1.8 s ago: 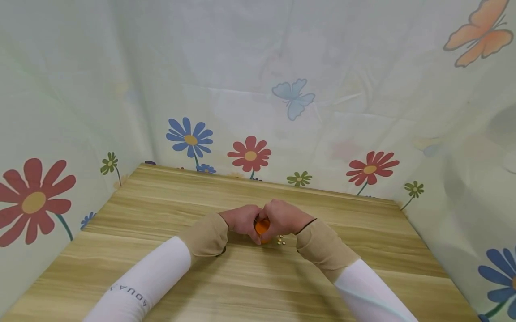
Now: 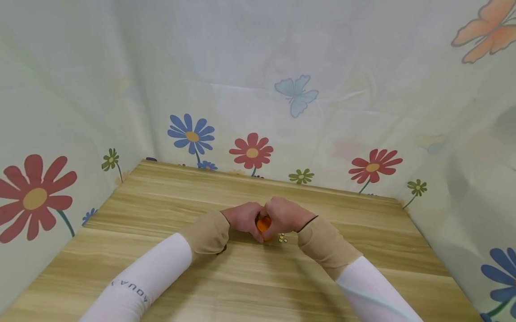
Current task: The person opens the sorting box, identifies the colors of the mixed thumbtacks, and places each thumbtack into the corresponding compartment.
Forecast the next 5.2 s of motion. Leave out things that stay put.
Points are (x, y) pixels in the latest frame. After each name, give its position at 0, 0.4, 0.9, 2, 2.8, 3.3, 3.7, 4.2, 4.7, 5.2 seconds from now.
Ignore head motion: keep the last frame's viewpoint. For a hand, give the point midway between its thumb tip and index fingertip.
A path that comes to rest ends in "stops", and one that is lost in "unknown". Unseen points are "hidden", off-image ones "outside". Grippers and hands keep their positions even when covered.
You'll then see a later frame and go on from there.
round orange tin lid: (264, 224) (265, 223) (265, 223) (264, 222) (264, 223) (264, 223) (267, 222) (268, 221) (270, 216) (274, 211)
right hand: (268, 228) (268, 227) (268, 227) (268, 227) (268, 226) (267, 224) (267, 223) (268, 221) (272, 217) (275, 211)

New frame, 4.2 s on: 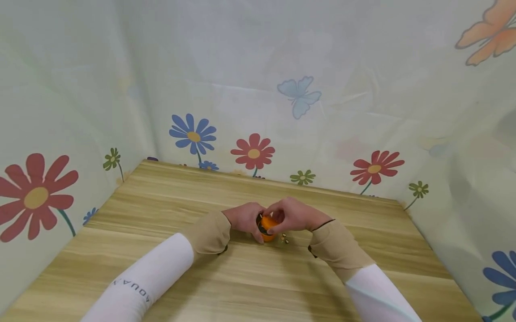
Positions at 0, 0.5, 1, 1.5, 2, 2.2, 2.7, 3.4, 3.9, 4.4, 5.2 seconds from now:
round orange tin lid: (269, 222) (272, 217) (276, 211) (286, 211) (294, 214) (295, 216) (296, 217) (297, 219) (297, 218) (295, 219) hidden
right hand: (270, 222) (274, 218) (277, 212) (287, 211) (296, 215) (296, 216) (296, 214) (297, 216) (297, 217) (292, 219) (288, 230)

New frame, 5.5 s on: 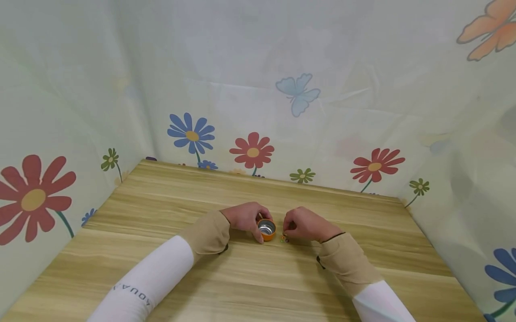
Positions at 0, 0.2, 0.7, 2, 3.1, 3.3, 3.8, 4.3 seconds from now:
black thumbtack: (285, 234) (284, 234) (284, 234) (281, 216) (284, 211) stops
right hand: (288, 230) (288, 231) (288, 231) (282, 217) (287, 214) stops

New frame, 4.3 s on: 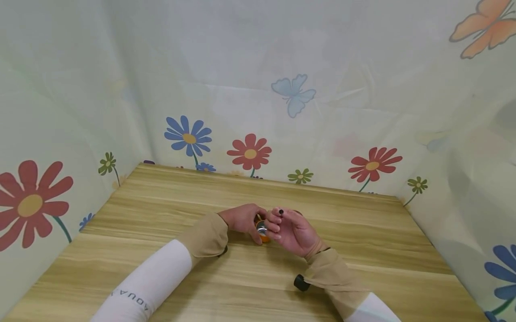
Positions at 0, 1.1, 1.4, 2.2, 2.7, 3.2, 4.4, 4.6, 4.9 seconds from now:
black thumbtack: (281, 212) (279, 213) (279, 212) (265, 215) (263, 220) hidden hidden hidden hidden
right hand: (285, 213) (283, 214) (283, 213) (269, 215) (268, 219) (268, 222) (266, 226) stops

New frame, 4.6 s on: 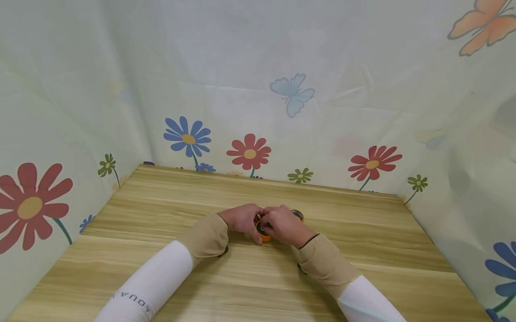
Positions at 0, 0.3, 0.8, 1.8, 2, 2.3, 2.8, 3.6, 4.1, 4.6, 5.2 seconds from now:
orange thumbtack: hidden hidden hidden hidden (282, 238) (282, 238) (283, 238) (281, 234) (276, 213) (276, 206) (284, 203)

